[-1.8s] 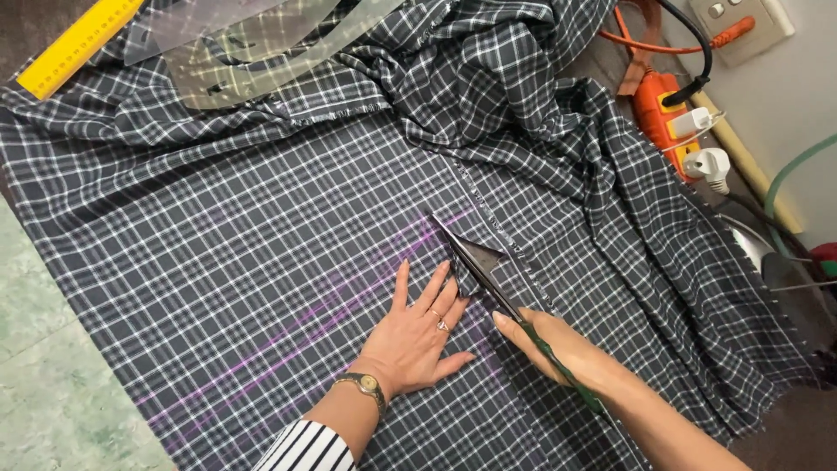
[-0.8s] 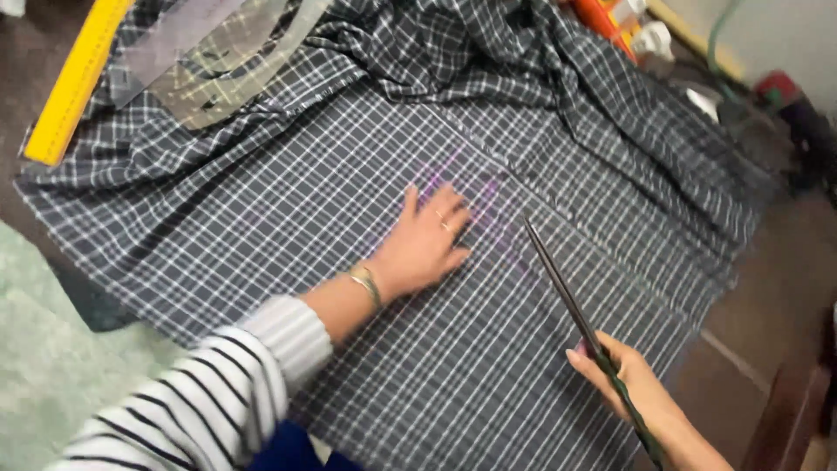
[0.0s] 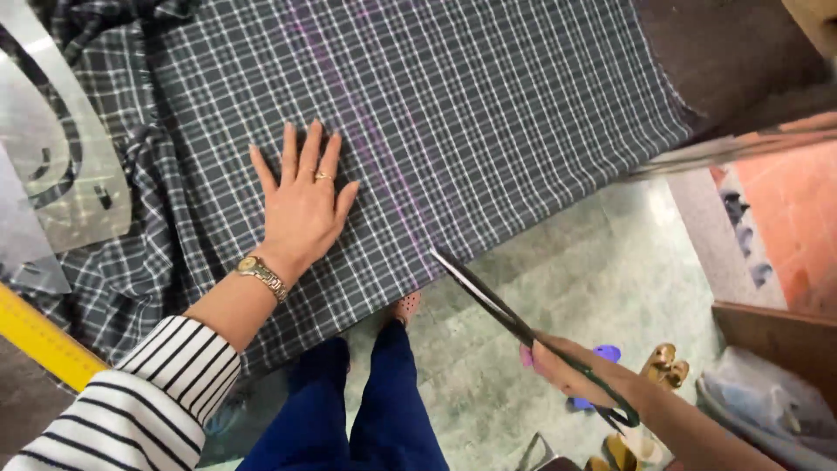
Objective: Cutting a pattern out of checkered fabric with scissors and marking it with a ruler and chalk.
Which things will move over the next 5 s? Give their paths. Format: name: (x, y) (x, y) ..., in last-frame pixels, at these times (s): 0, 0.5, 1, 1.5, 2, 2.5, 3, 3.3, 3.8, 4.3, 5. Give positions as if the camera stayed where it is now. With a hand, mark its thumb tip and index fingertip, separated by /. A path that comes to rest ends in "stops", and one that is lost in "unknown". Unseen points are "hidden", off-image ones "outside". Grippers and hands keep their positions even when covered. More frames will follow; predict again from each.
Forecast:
large green-handled scissors: (530, 338) (505, 374) (469, 346) (470, 349) (469, 343) (473, 342) (473, 346) (464, 326) (462, 325) (445, 293) (449, 284)
purple tailor's chalk piece: (527, 355) (506, 401) (462, 369) (463, 375) (465, 375) hidden hidden hidden hidden hidden (447, 314)
left hand: (358, 184)/(337, 136) (362, 201)/(341, 152) (363, 206)/(337, 153) (362, 208)/(334, 153) (366, 209)/(338, 155) (367, 207)/(339, 152) (367, 208)/(339, 154) (366, 207)/(339, 154) (363, 209)/(337, 155) (362, 208)/(330, 153) (364, 204)/(327, 150)
right hand: (535, 344)/(527, 358) (504, 374)/(496, 406) (461, 346)/(461, 375) (467, 355)/(464, 370) (463, 345)/(461, 375) (460, 344)/(463, 373) (458, 340)/(482, 379) (450, 326)/(454, 342) (442, 319)/(474, 354) (434, 288)/(462, 322) (430, 276)/(457, 319)

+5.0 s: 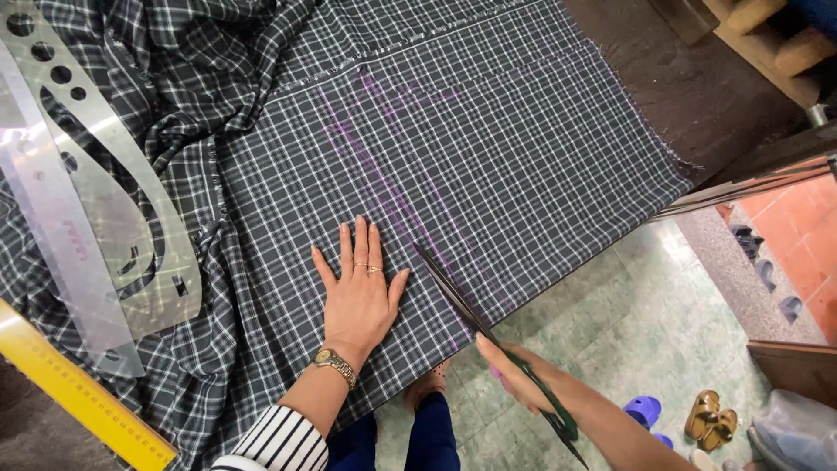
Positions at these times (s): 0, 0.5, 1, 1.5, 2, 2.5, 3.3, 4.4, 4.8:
large green-handled scissors: (494, 343) (474, 325) (469, 307) (452, 289) (450, 275) (434, 264) (420, 237) (401, 215) (401, 215)
purple tailor's chalk piece: (496, 373) (483, 355) (473, 340) (463, 322) (453, 304) hidden hidden hidden hidden
left hand: (408, 272)/(374, 226) (407, 272)/(368, 227) (340, 197)/(325, 162) (334, 192)/(317, 155) (334, 196)/(316, 157) (334, 196)/(316, 157) (336, 192)/(312, 153) stops
right hand: (476, 336)/(505, 377) (449, 313)/(463, 330) (471, 336)/(473, 315) (429, 282)/(463, 315) (433, 274)/(460, 307) (409, 255)/(447, 282) (393, 228)/(431, 255) (370, 205)/(397, 241) (374, 208)/(407, 230)

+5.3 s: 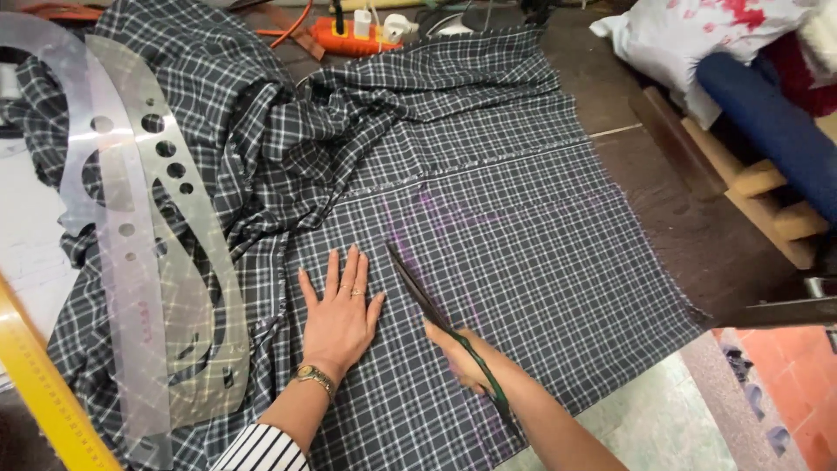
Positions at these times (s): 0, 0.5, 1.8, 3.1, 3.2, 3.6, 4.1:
large green-handled scissors: (451, 334) (556, 298) (527, 186) (564, 216) (617, 204) (703, 192) (745, 163)
purple tailor's chalk piece: hidden hidden (528, 229) hidden hidden (701, 216) (701, 159)
checkered fabric scrap: hidden hidden (495, 183) (429, 185) (429, 183) (479, 170) (666, 143)
left hand: (383, 297)/(364, 255) (387, 294)/(369, 255) (409, 197)/(397, 180) (402, 189)/(396, 187) (416, 182)/(408, 177) (483, 179)/(471, 159) (659, 129)/(658, 117)
right hand: (423, 321)/(465, 366) (531, 304)/(542, 316) (507, 205)/(510, 228) (528, 233)/(539, 258) (574, 224)/(585, 238) (684, 222)/(693, 207) (689, 184)/(696, 154)

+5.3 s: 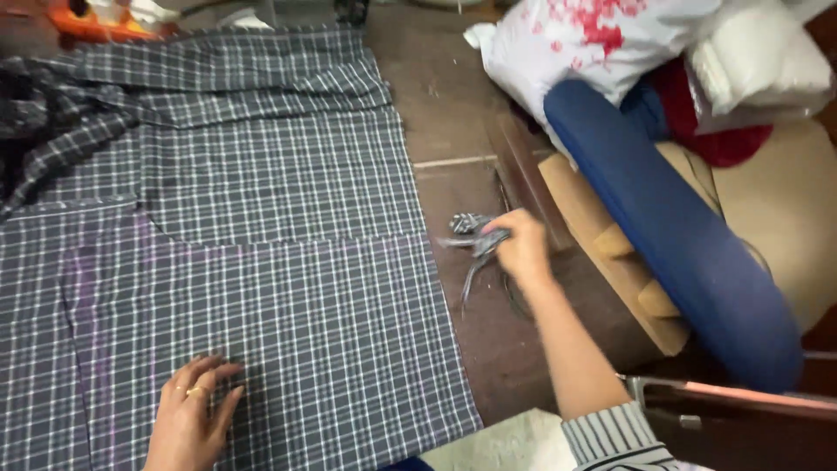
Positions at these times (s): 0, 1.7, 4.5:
left hand: (239, 393)/(235, 368) outside outside
right hand: (509, 246)/(485, 229) outside (359, 236)/(369, 218)

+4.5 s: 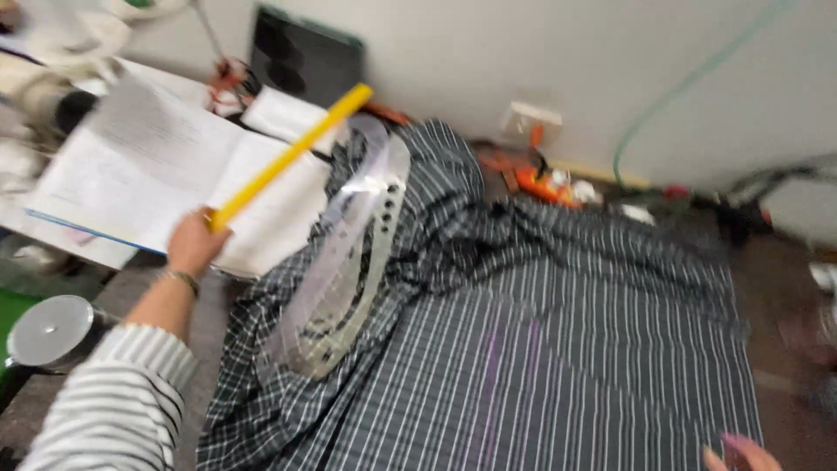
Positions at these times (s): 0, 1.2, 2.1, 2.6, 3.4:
yellow straight ruler: (289, 157) (263, 184) hidden hidden hidden
clear curved ruler with pink lettering: (327, 242) (342, 215) hidden hidden hidden
purple tailor's chalk piece: (732, 442) (536, 407) outside outside outside
left hand: (227, 229)/(213, 214) (339, 277)/(326, 262) unknown
right hand: (700, 430)/(708, 415) (532, 394)/(528, 387) outside outside outside

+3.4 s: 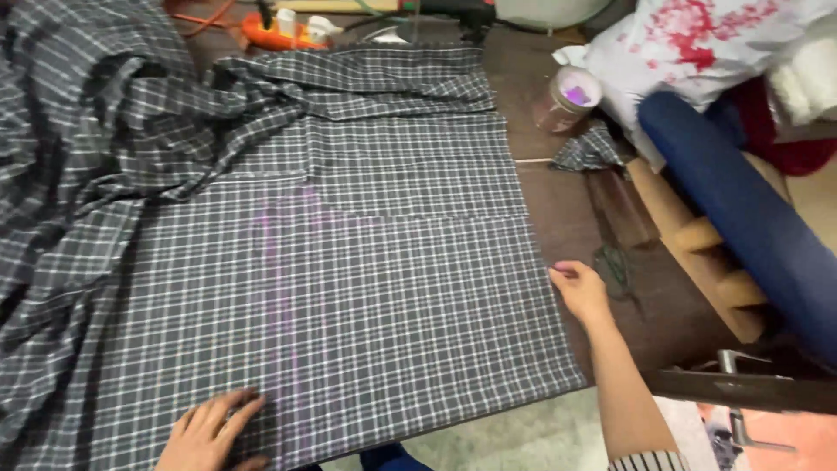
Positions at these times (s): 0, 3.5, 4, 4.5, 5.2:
yellow straight ruler: hidden outside (31, 121) (188, 140) (397, 243)
purple tailor's chalk piece: (552, 270) (436, 315) (453, 309) (514, 280) (568, 246)
left hand: (271, 455)/(266, 395) outside unknown
right hand: (551, 272)/(555, 270) (217, 372)/(212, 367) (451, 310)/(453, 307) (518, 280)/(514, 277) (575, 243)/(567, 241)

